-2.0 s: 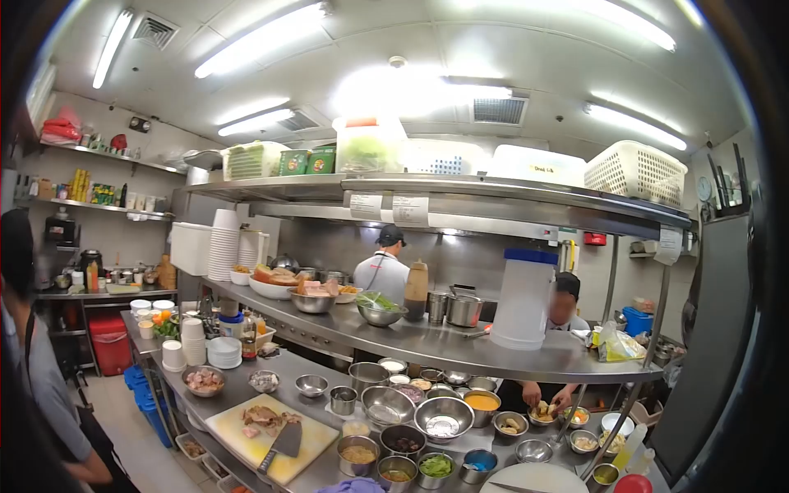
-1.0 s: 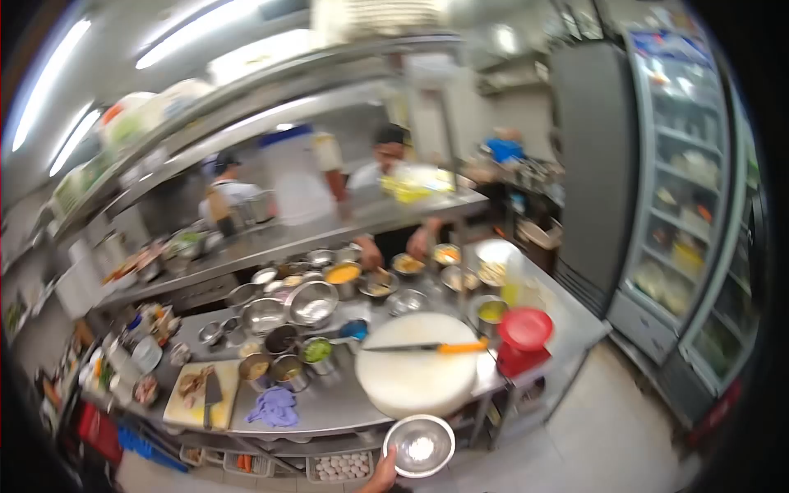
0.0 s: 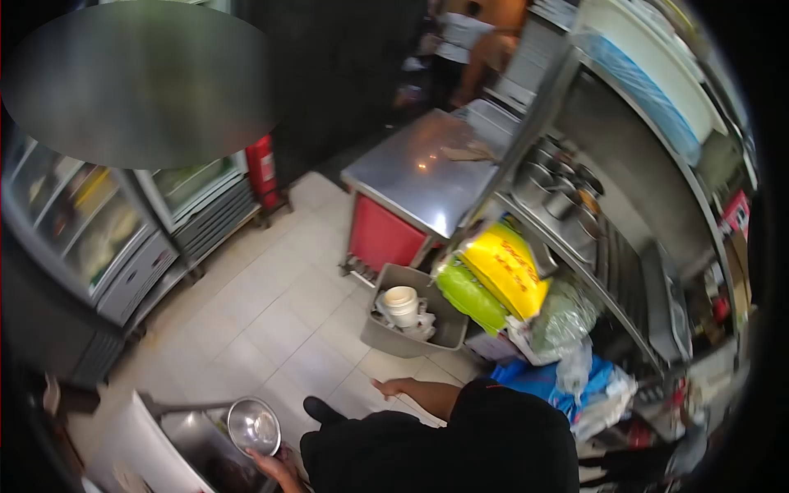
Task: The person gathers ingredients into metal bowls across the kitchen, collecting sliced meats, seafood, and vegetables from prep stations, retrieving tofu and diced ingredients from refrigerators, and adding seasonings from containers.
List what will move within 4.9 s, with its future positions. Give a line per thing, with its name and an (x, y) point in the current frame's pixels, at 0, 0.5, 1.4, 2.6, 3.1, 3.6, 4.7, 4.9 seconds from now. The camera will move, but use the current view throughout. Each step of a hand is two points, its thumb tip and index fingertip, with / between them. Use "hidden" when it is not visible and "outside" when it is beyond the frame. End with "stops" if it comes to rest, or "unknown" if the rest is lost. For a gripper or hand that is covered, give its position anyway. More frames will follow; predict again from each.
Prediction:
steel mixing bowl: (254, 428) (188, 324) (91, 343) hidden hidden hidden hidden hidden
left hand: (243, 447)/(254, 435) (174, 338)/(190, 335) (93, 359)/(96, 353) unknown
right hand: (369, 380)/(382, 396) (335, 364)/(341, 370) (150, 272)/(154, 267) (52, 411)/(55, 412) (48, 400)/(50, 396) unknown

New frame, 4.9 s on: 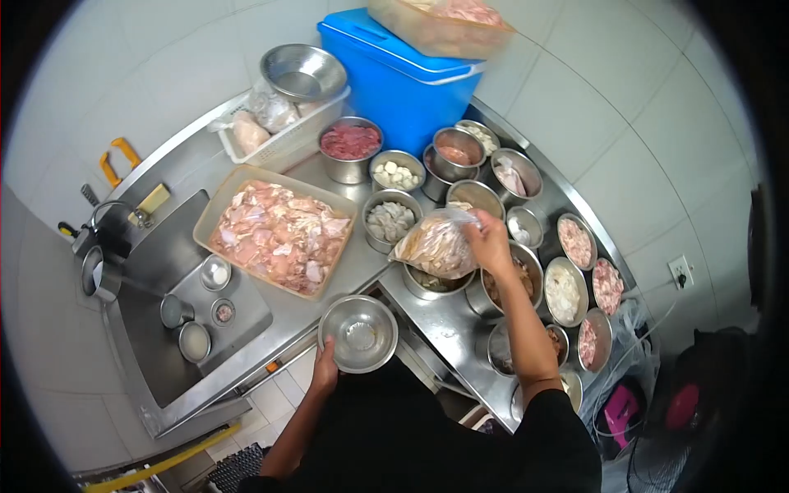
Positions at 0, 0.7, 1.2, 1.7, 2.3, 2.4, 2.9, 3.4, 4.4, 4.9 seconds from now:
steel mixing bowl: (357, 334) (329, 337) (343, 340) (339, 321) (359, 225) (364, 217) (362, 230) (347, 230) (351, 219) (368, 220)
clear plastic bag of sliced meat: (436, 245) (352, 160) (341, 181) stops
handful of white fish ball pieces: hidden hidden hidden (388, 176) (391, 156) (373, 190) (356, 240) (348, 239) (354, 226) (372, 228)
left hand: (327, 336)/(337, 333) (298, 345)/(308, 337) (308, 344)/(319, 336) (305, 326)/(315, 316) (329, 234)/(333, 235) (334, 221)/(341, 225) (329, 231)/(331, 232) (316, 230)/(323, 229) (325, 215)/(328, 217) (340, 212)/(350, 216)
right hand: (465, 225)/(461, 217) (359, 127)/(357, 124) (387, 150)/(389, 148) (388, 181)/(386, 170) (386, 162)/(385, 168) (374, 194)/(374, 196) (351, 201)/(363, 196) (450, 115)/(454, 118) (476, 121)/(481, 120) (494, 133)/(496, 134)

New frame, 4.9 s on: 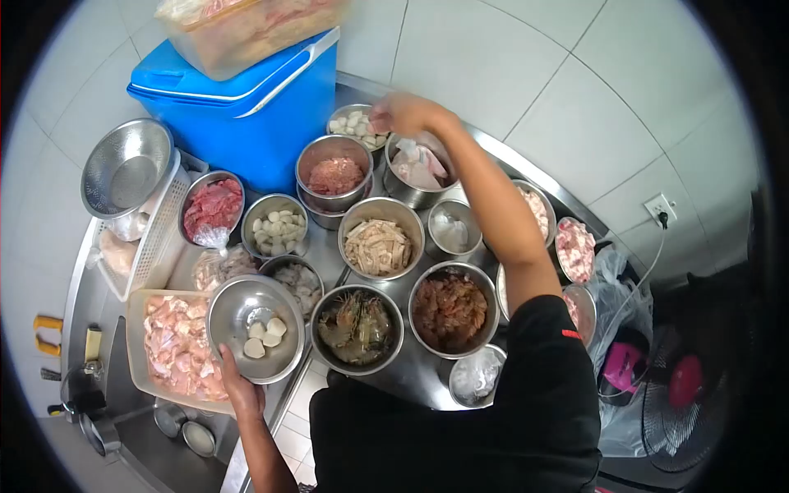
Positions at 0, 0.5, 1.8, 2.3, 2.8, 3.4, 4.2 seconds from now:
steel mixing bowl: (255, 329) (269, 334) (331, 262) (328, 281) (330, 295) (348, 382) (393, 419)
handful of white fish ball pieces: (264, 336) (273, 345) (328, 278) hidden hidden hidden hidden
handful of pale sliced meat strips: hidden (369, 249) (372, 214) (324, 293) (339, 299) (357, 383) (398, 420)
left hand: (220, 346)/(237, 329) (233, 351)/(248, 335) (296, 267)/(298, 267) (286, 293)/(294, 283) (289, 303)/(309, 294) (320, 395)/(321, 371) (365, 426)/(367, 412)
right hand: (371, 131)/(375, 126) (391, 267)/(357, 244) (373, 215)/(362, 198) (336, 286)/(316, 267) (418, 297)/(413, 293) (552, 389)/(552, 383) (517, 356)/(525, 342)

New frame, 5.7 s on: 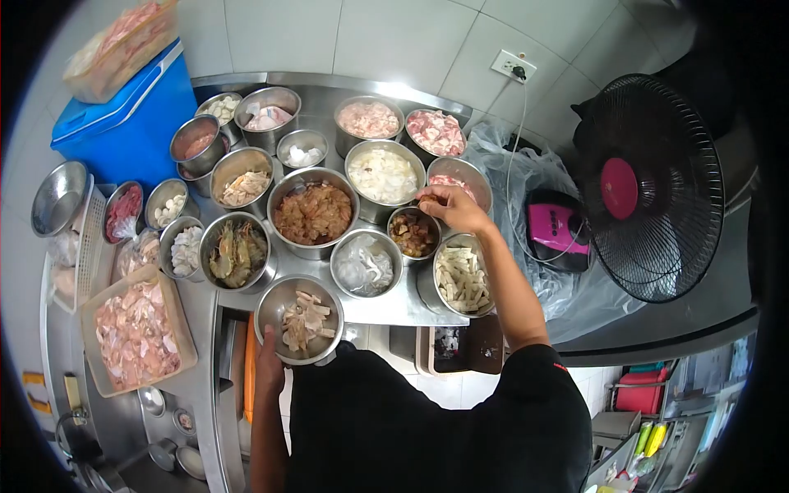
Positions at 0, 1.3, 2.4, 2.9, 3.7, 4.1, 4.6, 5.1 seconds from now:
steel mixing bowl: (298, 319) (305, 310) (204, 368) (191, 340) (193, 341) (192, 355) (191, 368) (191, 373)
handful of pale sliced meat strips: (306, 320) (309, 318) (206, 367) (193, 340) (197, 348) (195, 357) (194, 369) (194, 373)
few brown fried meat pieces: (423, 200) (303, 301) (205, 348) (193, 320) (193, 329) (193, 334) (191, 347) (191, 352)
first pinch of peeled shrimp: hidden hidden (169, 256) (166, 236) (178, 344) (206, 340) (205, 354) (207, 361)
left hand: (265, 327)/(278, 322) (271, 316)/(275, 307) (182, 391)/(188, 380) (170, 361)/(174, 352) (173, 361)/(177, 350) (171, 376)/(177, 365) (172, 392)/(181, 383) (173, 398)/(175, 385)
right hand: (421, 208)/(417, 203) (321, 305)/(304, 292) (168, 262)/(174, 255) (166, 245)/(165, 243) (178, 340)/(169, 334) (172, 243)/(171, 243) (174, 252)/(174, 249) (175, 243)/(175, 240)

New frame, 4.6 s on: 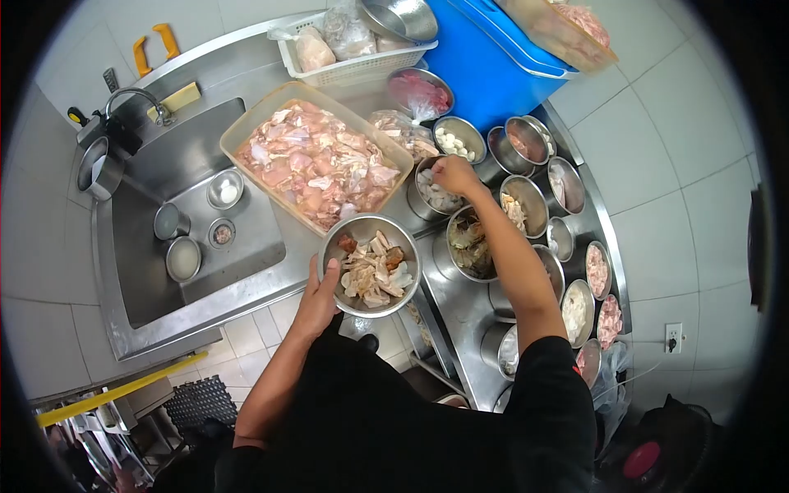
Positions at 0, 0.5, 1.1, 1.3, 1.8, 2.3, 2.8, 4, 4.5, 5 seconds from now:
steel mixing bowl: (370, 265) (369, 271) (370, 267) (369, 267) (370, 265) (367, 272) (369, 268) (399, 283) (399, 284) (403, 275)
handful of pale sliced meat strips: (371, 270) (371, 274) (372, 272) (371, 272) (373, 271) (370, 276) (371, 273) (399, 280) (399, 282) (391, 283)
few brown fried meat pieces: (394, 258) (395, 263) (395, 260) (395, 260) (396, 259) (391, 263) (394, 261) (425, 278) (427, 282) hidden
first pinch of peeled shrimp: (399, 277) (399, 285) (398, 280) (399, 280) (400, 279) (396, 284) (397, 280) (426, 298) (426, 302) hidden
second pinch of peeled shrimp: hidden hidden hidden hidden hidden (440, 190) (448, 191) (399, 308) (396, 312) hidden
left hand: (335, 259)/(329, 253) (330, 265)/(329, 251) (332, 261)/(331, 251) (331, 260)/(332, 249) (333, 259)/(334, 251) (329, 265)/(331, 257) (334, 264)/(334, 256) (346, 270)/(364, 259) (352, 273)/(369, 265) (372, 276)/(382, 264)
right hand: (436, 177)/(435, 173) (448, 176)/(447, 172) (457, 200)/(456, 190) (459, 202)/(460, 192) (450, 203)/(451, 197) (447, 201)/(450, 197) (454, 199)/(454, 194) (439, 267)/(449, 266) (436, 267)/(443, 272) (411, 311)/(394, 268)

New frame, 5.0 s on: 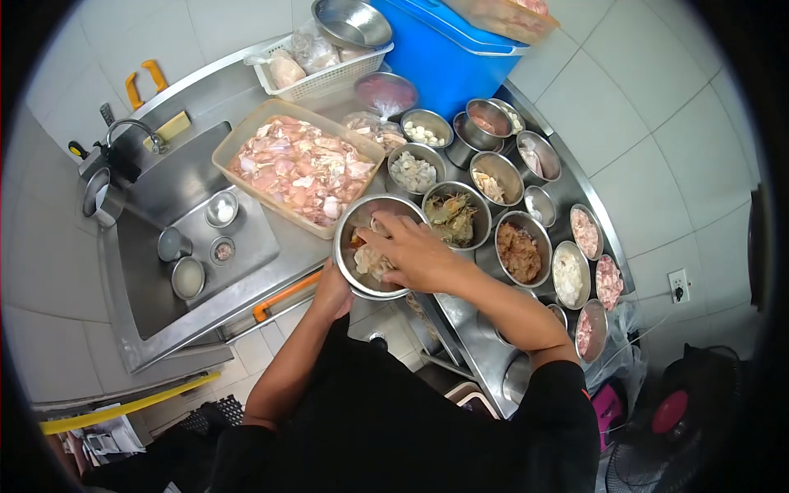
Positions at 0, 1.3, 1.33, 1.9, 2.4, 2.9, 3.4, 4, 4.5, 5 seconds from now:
steel mixing bowl: (382, 246) (386, 276) (389, 279) (431, 302) (471, 338) (496, 360) (508, 365) (502, 340) (473, 301) (475, 226)
steel mixing bowl: hidden hidden hidden hidden hidden hidden hidden hidden (464, 301) (374, 248)
handful of pale sliced meat strips: (372, 255) (371, 277) (375, 279) (433, 301) (472, 335) (497, 356) (508, 362) (501, 336) (469, 300) (471, 226)
few brown fried meat pieces: hidden hidden hidden (442, 321) (476, 357) (499, 379) (511, 386) (509, 360) (489, 321) (491, 245)
few white fish cake sticks: hidden hidden hidden (557, 378) (549, 388) (573, 401) (504, 377) (497, 355) (475, 319) (476, 244)
single white fish cake stick: hidden hidden hidden hidden hidden hidden (560, 372) (556, 353) (484, 291) (484, 216)
left hand: (353, 249)/(363, 239) (360, 273)/(374, 267) (364, 276)/(378, 270) (414, 291)/(423, 289) (462, 321)/(468, 322) (489, 342)/(493, 343) (502, 346)/(508, 352) (488, 322)/(494, 323) (448, 294)/(456, 282) (344, 230)/(356, 232)
right hand: (390, 273)/(367, 232) (415, 295)/(412, 268) (422, 294)/(420, 270) (553, 389)/(563, 376) (549, 396)/(553, 389) (577, 399)/(578, 391) (558, 377)/(562, 373) (575, 353)/(570, 349) (510, 309)/(515, 309) (508, 231)/(508, 229)

